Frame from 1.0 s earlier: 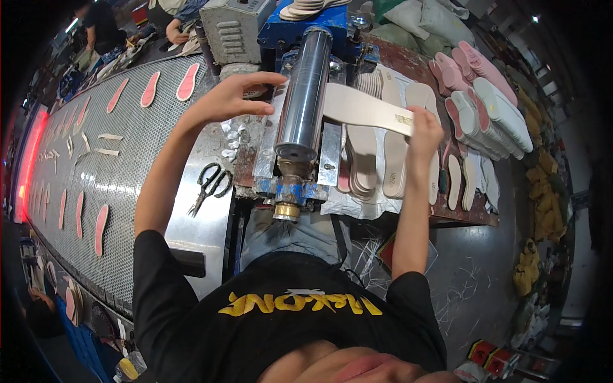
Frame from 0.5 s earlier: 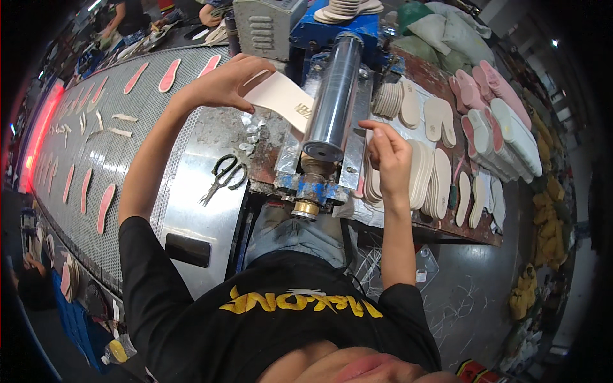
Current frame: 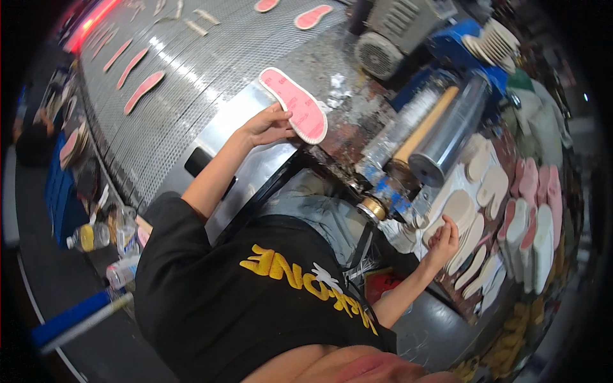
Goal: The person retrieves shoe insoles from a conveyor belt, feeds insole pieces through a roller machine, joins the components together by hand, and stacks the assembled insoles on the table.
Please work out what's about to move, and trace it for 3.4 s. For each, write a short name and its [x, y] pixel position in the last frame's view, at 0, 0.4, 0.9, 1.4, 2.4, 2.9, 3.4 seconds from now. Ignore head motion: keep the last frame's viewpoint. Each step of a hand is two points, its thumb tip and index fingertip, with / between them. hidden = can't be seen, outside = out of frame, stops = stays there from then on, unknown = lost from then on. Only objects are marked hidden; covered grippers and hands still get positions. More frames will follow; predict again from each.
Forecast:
cream insole with pink underside: [294, 103] [173, 118] [154, 121] stops
cream insole with pink underside: [504, 39] [504, 39] [504, 39] [505, 40] [481, 164] [403, 85] [266, 57]
left hand: [291, 113]/[302, 102] [179, 115]/[190, 112] [250, 102]/[252, 110] [290, 118]/[285, 121] [351, 101]/[353, 85] [374, 80]/[417, 60] [245, 54]/[255, 65]
right hand: [448, 222]/[445, 216] [463, 210]/[460, 203] [514, 40]/[532, 52] [518, 49]/[521, 59] [521, 199]/[517, 187] [469, 165]/[460, 150] [465, 201]/[462, 194]

